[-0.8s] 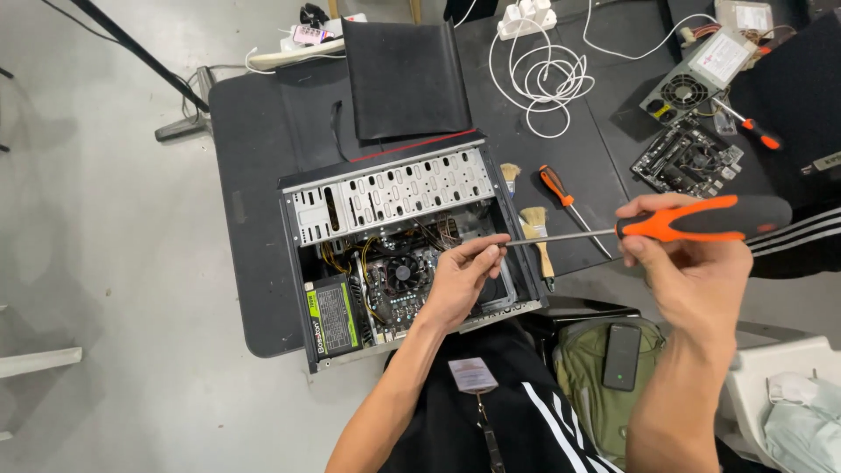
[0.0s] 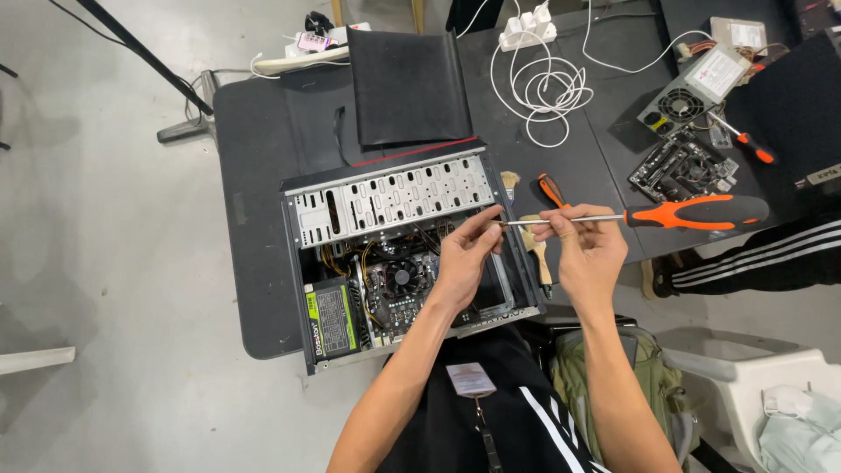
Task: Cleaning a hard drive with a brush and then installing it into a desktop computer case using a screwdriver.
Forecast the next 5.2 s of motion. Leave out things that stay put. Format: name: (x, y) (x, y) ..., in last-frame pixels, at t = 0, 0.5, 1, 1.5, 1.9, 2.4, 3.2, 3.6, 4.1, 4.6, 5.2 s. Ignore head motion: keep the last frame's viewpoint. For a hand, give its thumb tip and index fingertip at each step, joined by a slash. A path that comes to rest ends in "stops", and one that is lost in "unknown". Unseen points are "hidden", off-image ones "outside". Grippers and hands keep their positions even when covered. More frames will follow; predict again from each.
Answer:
large orange and black screwdriver: (657, 215) (658, 220) (638, 181) (604, 172) (571, 159) (550, 153) (524, 148) (537, 149) (537, 154) (531, 147) (524, 146)
left hand: (498, 228)/(499, 208) (504, 240)/(483, 202) (487, 220)/(486, 180) (490, 218)/(486, 179) (491, 219)/(486, 180) (491, 219)/(486, 179) (502, 202)/(494, 172) (506, 191)/(507, 182) (501, 190)/(507, 181) (507, 188)/(508, 178) (508, 185)/(503, 178)
right hand: (558, 213)/(563, 213) (567, 210)/(575, 213) (557, 186)/(563, 189) (538, 181)/(542, 183) (522, 176)/(520, 180) (513, 176)/(511, 178) (498, 175)/(506, 173) (505, 177)/(504, 179) (498, 181)/(511, 183) (501, 174)/(503, 172) (501, 173)/(502, 169)

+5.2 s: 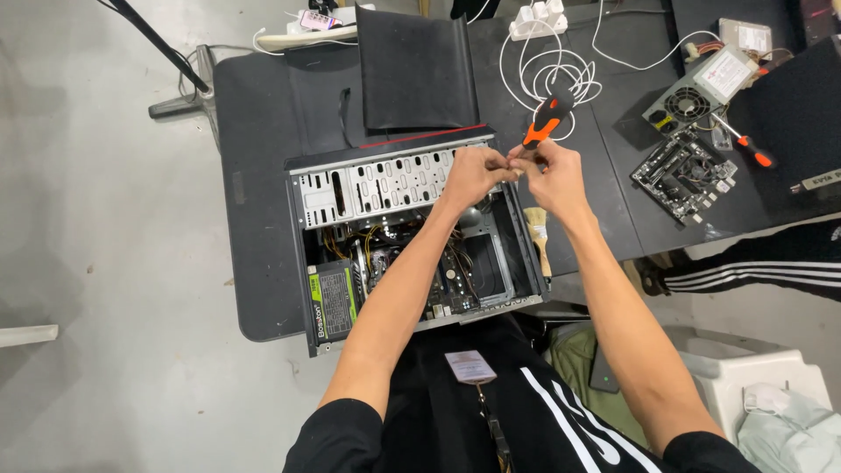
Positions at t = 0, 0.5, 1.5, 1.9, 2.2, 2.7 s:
large orange and black screwdriver: (537, 133) (539, 135) (558, 137) (542, 135) stops

